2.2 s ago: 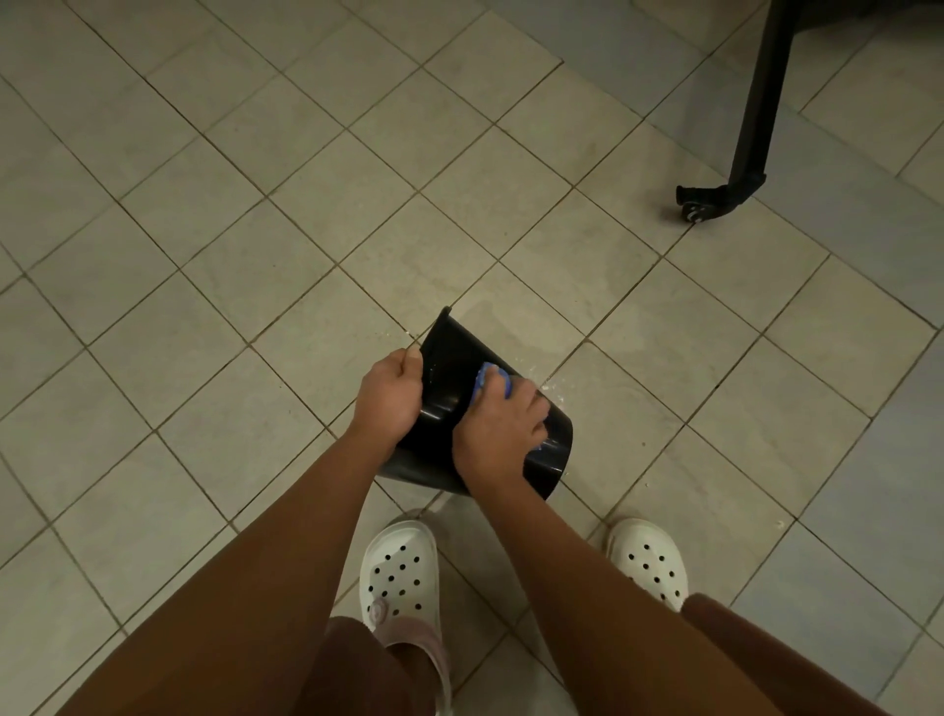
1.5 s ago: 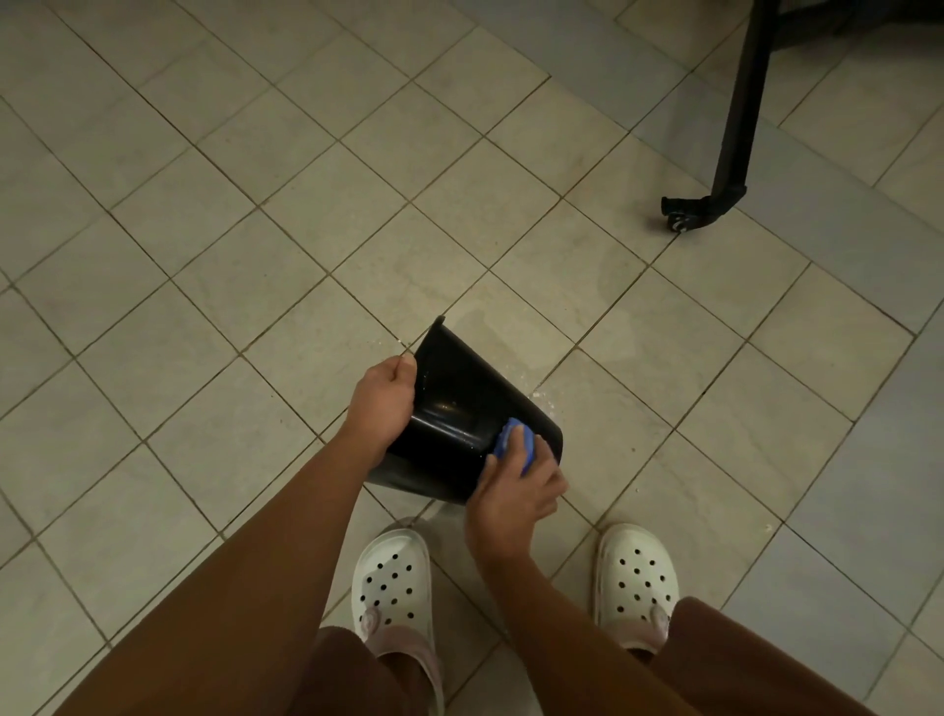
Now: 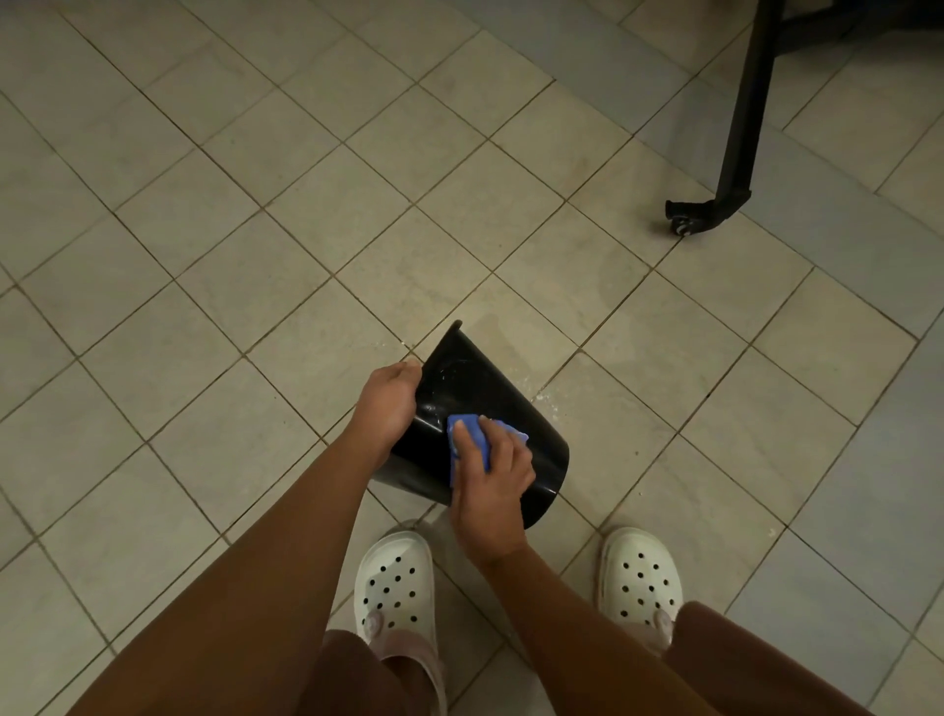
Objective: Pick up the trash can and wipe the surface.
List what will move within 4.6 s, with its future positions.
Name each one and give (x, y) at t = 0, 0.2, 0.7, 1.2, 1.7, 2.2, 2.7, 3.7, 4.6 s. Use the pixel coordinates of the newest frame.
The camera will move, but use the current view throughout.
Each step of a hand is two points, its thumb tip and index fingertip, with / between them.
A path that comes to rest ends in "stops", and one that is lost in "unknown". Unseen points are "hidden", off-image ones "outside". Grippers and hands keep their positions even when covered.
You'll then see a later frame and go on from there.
blue cleaning cloth: (481, 438) (456, 412) (523, 405) (510, 411) (497, 417) (491, 366) (469, 354) (560, 400) (565, 418)
left hand: (414, 363)/(434, 384) (414, 362)/(436, 387) (414, 363)/(427, 393) (414, 363)/(428, 391) (414, 360)/(428, 389) (417, 361)/(436, 388) (415, 366)/(439, 384) (417, 355)/(430, 389) (426, 346)/(445, 376)
right hand: (447, 490)/(462, 421) (433, 454)/(435, 397) (495, 416)/(514, 381) (488, 375)/(504, 362) (486, 418)/(504, 393) (471, 371)/(481, 340) (454, 363)/(466, 329) (543, 404)/(548, 384) (570, 409)/(588, 393)

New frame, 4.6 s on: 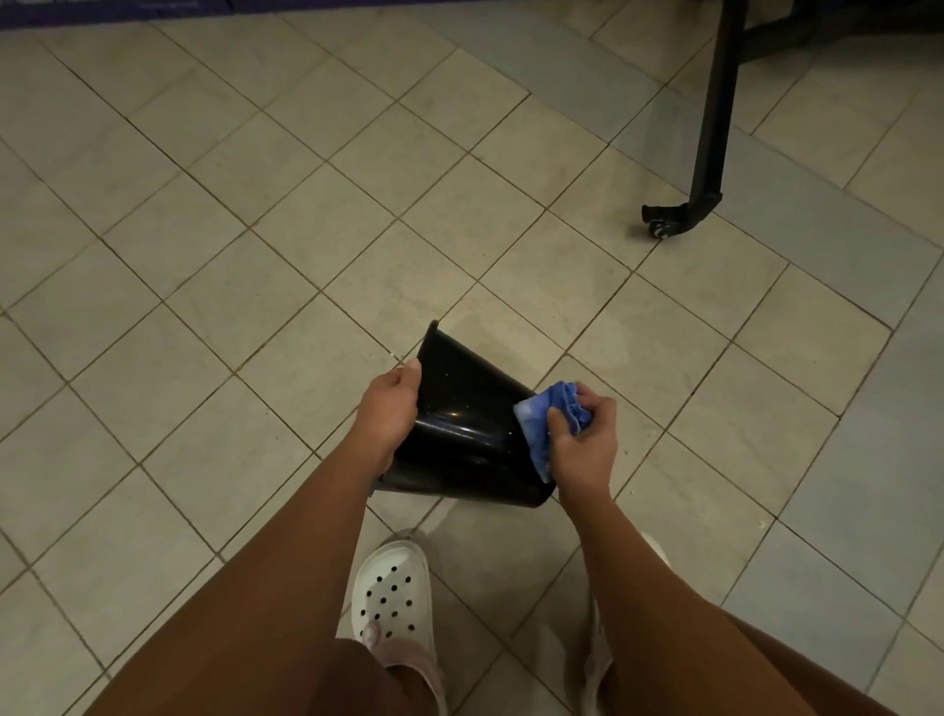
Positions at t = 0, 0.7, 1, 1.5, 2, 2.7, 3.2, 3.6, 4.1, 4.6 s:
black plastic trash can: (466, 424) (468, 423) (468, 425) (472, 430) (467, 433) (467, 435) (465, 437) (463, 438) (466, 441) (474, 444)
blue cleaning cloth: (550, 421) (542, 455) (505, 380) (480, 368) (533, 458) (469, 365) (524, 427) (578, 403) (523, 426) (544, 413)
left hand: (411, 356)/(431, 384) (410, 360)/(428, 388) (406, 367)/(425, 388) (414, 365)/(437, 384) (418, 359)/(437, 384) (413, 365)/(437, 383) (420, 369)/(437, 393) (425, 364)/(440, 390) (422, 367)/(445, 399) (430, 352)/(470, 408)
right hand: (555, 411)/(572, 395) (523, 446)/(506, 443) (482, 408)/(502, 366) (458, 395)/(470, 349) (513, 501)/(516, 450) (463, 400)/(460, 356) (487, 456)/(510, 410) (554, 419)/(567, 392) (496, 461)/(508, 412) (516, 434)/(528, 396)

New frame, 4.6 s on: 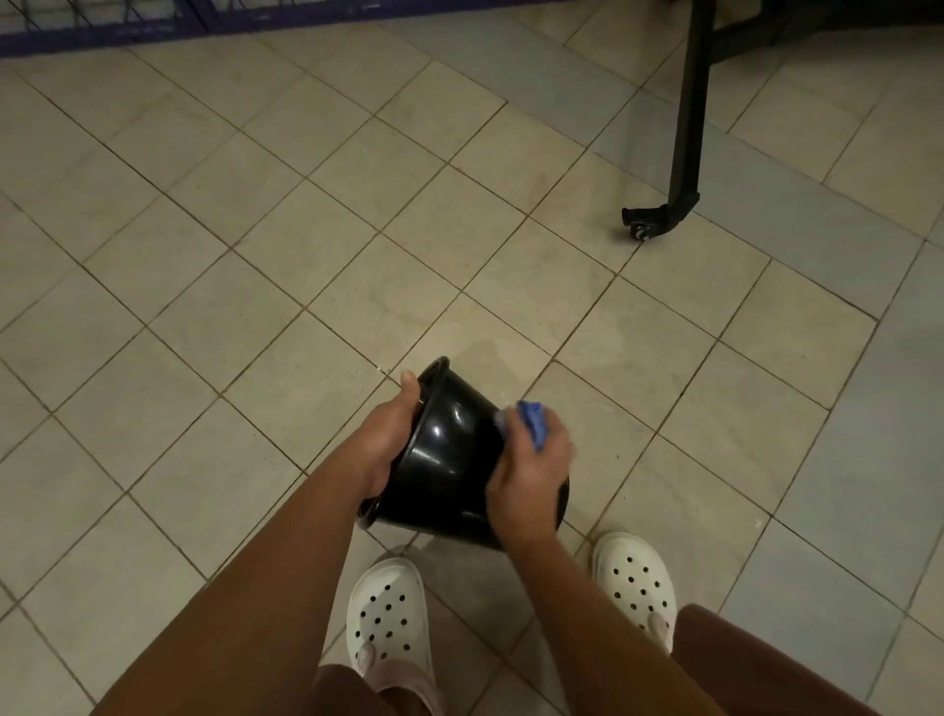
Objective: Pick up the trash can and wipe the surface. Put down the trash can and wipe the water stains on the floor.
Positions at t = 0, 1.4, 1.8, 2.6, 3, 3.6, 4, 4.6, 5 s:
black plastic trash can: (459, 459) (458, 431) (448, 431) (454, 426) (443, 425) (359, 400) (345, 388) (383, 397) (396, 395)
blue cleaning cloth: (528, 424) (448, 339) (544, 377) (604, 415) (567, 407) (580, 431) (569, 438) (535, 418) (530, 436)
left hand: (410, 368)/(454, 422) (410, 354)/(440, 380) (392, 349)/(421, 387) (368, 349)/(396, 370) (386, 333)/(411, 362) (362, 325)/(362, 353) (350, 330)/(337, 350) (482, 378)/(466, 358) (490, 365)/(471, 355)
right hand: (501, 447)/(511, 407) (430, 367)/(428, 335) (526, 394)/(527, 377) (568, 424)/(589, 403) (533, 433)/(558, 388) (561, 453)/(565, 426) (551, 462)/(553, 433) (515, 431)/(522, 413) (516, 434)/(509, 412)

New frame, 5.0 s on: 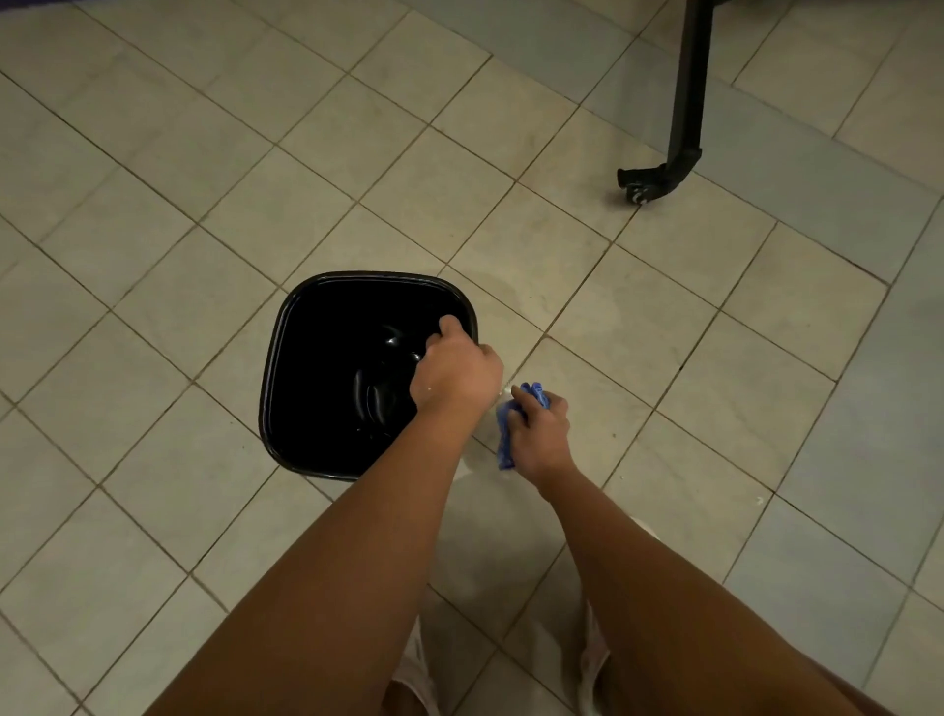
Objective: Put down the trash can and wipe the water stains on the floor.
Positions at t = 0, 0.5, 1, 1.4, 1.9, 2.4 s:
blue cleaning cloth: (519, 416) (525, 426) (538, 405) (531, 405) (538, 391) (519, 393)
left hand: (473, 342)/(453, 331) (531, 340)/(483, 296) (572, 389)/(549, 396) (522, 404)/(513, 400) (534, 382)/(534, 396) (517, 425)/(495, 387)
right hand: (505, 414)/(497, 391) (525, 425)/(531, 388) (553, 398)/(550, 389) (552, 402)/(558, 396) (548, 410)/(544, 385) (542, 427)/(535, 421)

